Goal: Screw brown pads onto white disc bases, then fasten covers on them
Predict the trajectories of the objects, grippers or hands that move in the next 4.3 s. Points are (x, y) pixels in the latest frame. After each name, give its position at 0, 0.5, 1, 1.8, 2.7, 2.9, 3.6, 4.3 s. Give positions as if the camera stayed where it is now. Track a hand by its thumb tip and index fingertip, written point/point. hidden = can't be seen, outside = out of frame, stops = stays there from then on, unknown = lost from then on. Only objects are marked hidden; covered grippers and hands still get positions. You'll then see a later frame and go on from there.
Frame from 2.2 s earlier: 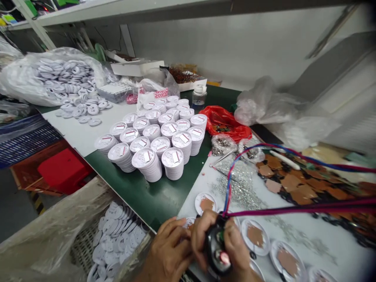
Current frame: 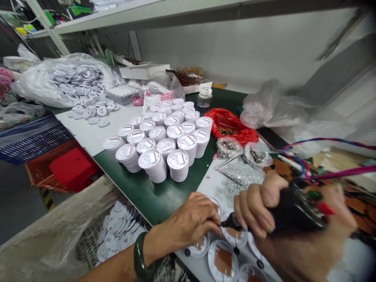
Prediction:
black electric screwdriver: (285, 211) (230, 216) (255, 210) (286, 202) (353, 223) (352, 226) (345, 241) (343, 242)
left hand: (223, 229)/(217, 229) (203, 260)/(202, 241) (193, 249)/(202, 248) (192, 240)/(202, 247) (247, 220)/(244, 220) (246, 225)/(244, 226) (238, 232)/(239, 236) (239, 234)/(243, 240)
right hand: (338, 179)/(277, 208) (250, 193)/(217, 218) unknown

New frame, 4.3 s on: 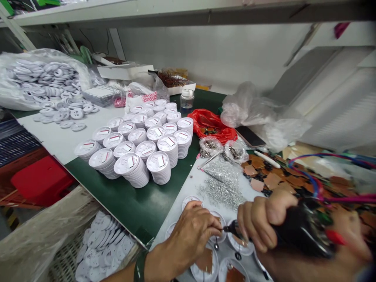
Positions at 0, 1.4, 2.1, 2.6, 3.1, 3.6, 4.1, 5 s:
black electric screwdriver: (291, 228) (300, 233) (307, 239) (311, 242) (323, 236) (336, 230) (309, 234) (315, 251)
left hand: (219, 230)/(222, 236) (221, 243)/(217, 238) (222, 246)/(217, 238) (224, 259)/(214, 248) (221, 210)/(220, 224) (229, 225)/(226, 226) (226, 236)/(229, 240) (226, 254)/(224, 253)
right hand: (361, 208)/(285, 227) outside/(293, 229) outside/(302, 242) (375, 218)/(302, 240) unknown

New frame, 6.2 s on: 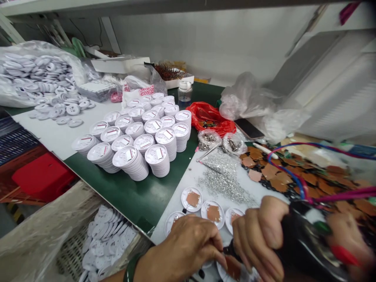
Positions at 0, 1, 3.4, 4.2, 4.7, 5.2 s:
black electric screwdriver: (294, 245) (246, 237) (286, 252) (240, 265) (247, 186) (270, 202)
left hand: (225, 259)/(219, 256) (201, 255)/(205, 251) (199, 254)/(210, 249) (205, 263)/(206, 258) (207, 255)/(207, 255) (214, 216)/(216, 214)
right hand: (322, 218)/(274, 243) (275, 219)/(233, 237) (326, 251)/(277, 255) (264, 259)/outside (276, 170)/(242, 181) (326, 178)/(265, 197)

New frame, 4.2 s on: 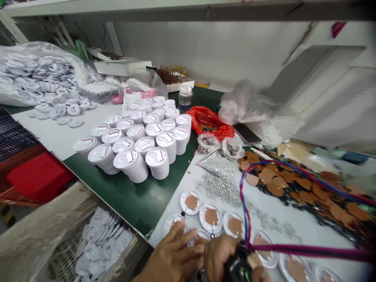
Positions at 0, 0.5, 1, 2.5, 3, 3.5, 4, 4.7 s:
black electric screwdriver: (238, 266) (245, 190) (267, 205) (273, 230) (270, 238) (235, 232) (221, 243) (250, 193)
left hand: (203, 266)/(204, 261) (206, 258)/(205, 258) (212, 219)/(214, 217) (208, 240)/(206, 238) (212, 248)/(209, 243) (200, 262)/(202, 260) (199, 259)/(205, 256) (198, 223)/(208, 230)
right hand: (261, 260)/outside (272, 174)/(240, 185) (318, 183)/(262, 201) (330, 218)/(266, 232) (308, 212)/(258, 237) (254, 213)/(221, 232) (231, 230)/(205, 255) (270, 176)/(239, 188)

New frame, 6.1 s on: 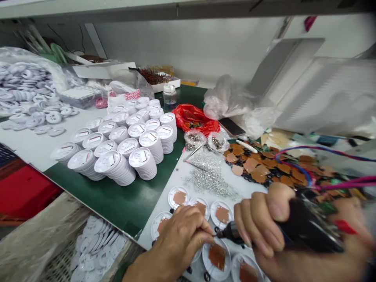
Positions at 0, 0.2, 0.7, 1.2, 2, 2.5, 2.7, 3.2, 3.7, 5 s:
black electric screwdriver: (291, 225) (278, 218) (231, 187) (217, 184) (236, 181) (241, 178) (247, 176) (264, 185) (295, 249) (250, 184)
left hand: (211, 232)/(209, 239) (212, 239)/(210, 248) (192, 228)/(199, 219) (197, 227)/(201, 220) (190, 220)/(201, 216) (206, 203)/(205, 200) (206, 196)/(206, 201) (214, 207)/(211, 210) (227, 276)/(220, 262) unknown
right hand: (366, 195)/(294, 225) (318, 184)/(278, 225) (255, 165)/(224, 186) (231, 167)/(208, 184) (258, 160)/(228, 180) (268, 155)/(235, 177) (278, 153)/(242, 174) (307, 156)/(262, 180) (330, 223)/(281, 248) (276, 168)/(244, 180)

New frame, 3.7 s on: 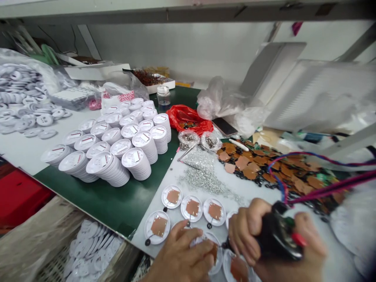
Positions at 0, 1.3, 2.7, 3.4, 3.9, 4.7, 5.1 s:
black electric screwdriver: (273, 237) (237, 180) (306, 211) (288, 224) (265, 253) (308, 224) (285, 198)
right hand: (303, 211)/(261, 236) (259, 163)/(232, 176) outside/(301, 210) (353, 204)/(278, 228) (299, 249)/(251, 258) (355, 218)/(278, 220) (315, 184)/(272, 193)

